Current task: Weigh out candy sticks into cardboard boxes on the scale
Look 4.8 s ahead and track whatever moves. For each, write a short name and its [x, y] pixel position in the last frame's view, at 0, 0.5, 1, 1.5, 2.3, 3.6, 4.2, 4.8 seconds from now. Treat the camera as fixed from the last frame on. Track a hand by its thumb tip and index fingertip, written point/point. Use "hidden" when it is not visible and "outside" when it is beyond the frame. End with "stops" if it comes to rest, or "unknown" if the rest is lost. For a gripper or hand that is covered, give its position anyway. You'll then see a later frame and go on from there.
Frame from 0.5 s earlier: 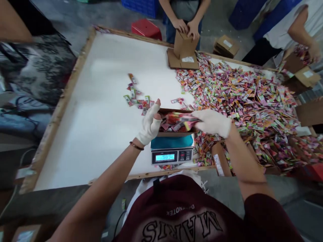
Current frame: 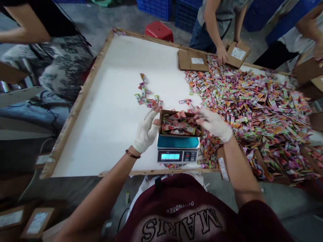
open cardboard box of candy: [180, 124] [180, 124] [180, 124] [180, 124] [181, 124] [98, 111] [103, 110] [103, 110]
open cardboard box of candy: [232, 163] [232, 163] [232, 163] [232, 163] [232, 163] [173, 119] stops
left hand: [159, 122]/[159, 109] [145, 134]/[147, 128] [162, 125]/[165, 119] [146, 131]/[149, 128] [181, 139]/[178, 130] [105, 124]/[103, 123] [127, 153]/[127, 149] [151, 117]/[149, 110]
right hand: [197, 122]/[192, 114] [203, 150]/[203, 146] [217, 135]/[213, 133] [202, 154]/[204, 150] [216, 142]/[215, 142] [182, 132]/[176, 131] [201, 129]/[204, 127] [225, 132]/[224, 131]

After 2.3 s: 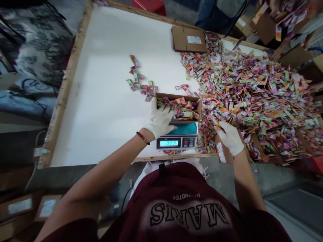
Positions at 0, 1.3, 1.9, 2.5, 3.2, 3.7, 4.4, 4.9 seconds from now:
open cardboard box of candy: [178, 109] [84, 97] [89, 95] [89, 95] hidden hidden hidden hidden
open cardboard box of candy: [231, 149] [169, 103] [170, 105] [170, 105] [170, 105] [170, 105] [171, 105] [128, 107]
open cardboard box of candy: [257, 148] [257, 148] [257, 148] [257, 148] [257, 148] [257, 148] [257, 148] [216, 128]
handful of candy sticks: hidden hidden hidden [220, 112] [185, 95] hidden hidden hidden
left hand: [178, 125]/[174, 115] [95, 111]/[93, 110] [122, 140]/[122, 137] [144, 101]/[142, 94] [180, 108]/[179, 110] [158, 105]/[158, 100] [179, 121]/[179, 109] unknown
right hand: [214, 127]/[213, 127] [178, 118]/[173, 117] [199, 116]/[201, 113] [223, 117]/[221, 116] [190, 102]/[191, 100] unknown

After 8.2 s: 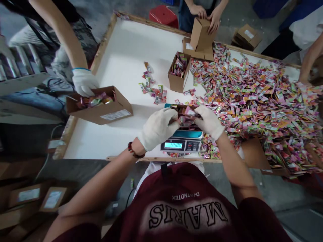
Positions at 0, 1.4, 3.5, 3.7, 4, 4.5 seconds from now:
open cardboard box of candy: [183, 118] [183, 118] hidden hidden [99, 114] [99, 114]
open cardboard box of candy: [262, 156] [262, 156] [232, 124] [195, 117] [190, 118] [187, 115]
left hand: [178, 120]/[177, 123] [180, 109]/[181, 112] unknown
right hand: [192, 118]/[191, 117] [216, 122]/[212, 122] [236, 142]/[231, 140] [202, 130]/[198, 130] [197, 131]/[192, 127] [187, 123]/[191, 101]

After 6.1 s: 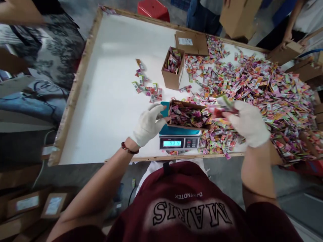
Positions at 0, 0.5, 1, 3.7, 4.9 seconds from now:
open cardboard box of candy: [189, 116] [189, 116] [189, 116] hidden [40, 64]
open cardboard box of candy: [280, 149] [280, 149] [280, 149] [188, 113] [189, 114]
left hand: [169, 118]/[167, 111] [155, 115]/[154, 112] [178, 117]/[176, 117] unknown
right hand: [225, 114]/[226, 114] [222, 116]/[232, 103] [215, 111]/[213, 114] [196, 127]/[193, 126] [229, 106]/[226, 105]

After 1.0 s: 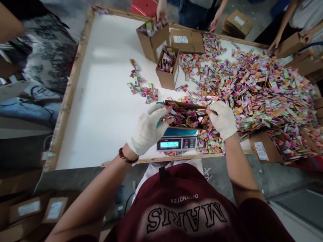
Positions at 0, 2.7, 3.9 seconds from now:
open cardboard box of candy: [187, 116] hidden [9, 68]
open cardboard box of candy: [269, 148] [182, 114] [182, 115]
right hand: [210, 110]/[208, 113] [192, 128]/[189, 127] [223, 104]/[220, 104]

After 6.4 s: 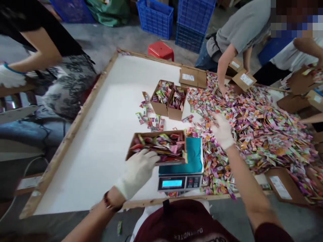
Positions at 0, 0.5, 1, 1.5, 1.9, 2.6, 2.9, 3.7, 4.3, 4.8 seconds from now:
open cardboard box of candy: [157, 148] [105, 130] [108, 126] [108, 126] [108, 126] hidden hidden hidden hidden hidden
open cardboard box of candy: [177, 102] [183, 103] [185, 153] [183, 159] [183, 159] [181, 154] [182, 156] [185, 161] stops
few candy sticks: hidden hidden hidden hidden hidden hidden hidden [219, 163] [222, 155] hidden
left hand: [151, 162]/[158, 162] [110, 139]/[109, 142] [155, 149]/[155, 138] [152, 164]/[151, 149] [144, 174]/[145, 158] [194, 175]/[188, 158] [196, 173]/[191, 157] [140, 182]/[145, 167] [159, 170]/[163, 161] [147, 175]/[150, 165]
right hand: [213, 123]/[212, 116] [183, 105]/[186, 101] [200, 140]/[190, 139] [215, 156]/[211, 150] [189, 163]/[180, 158] unknown

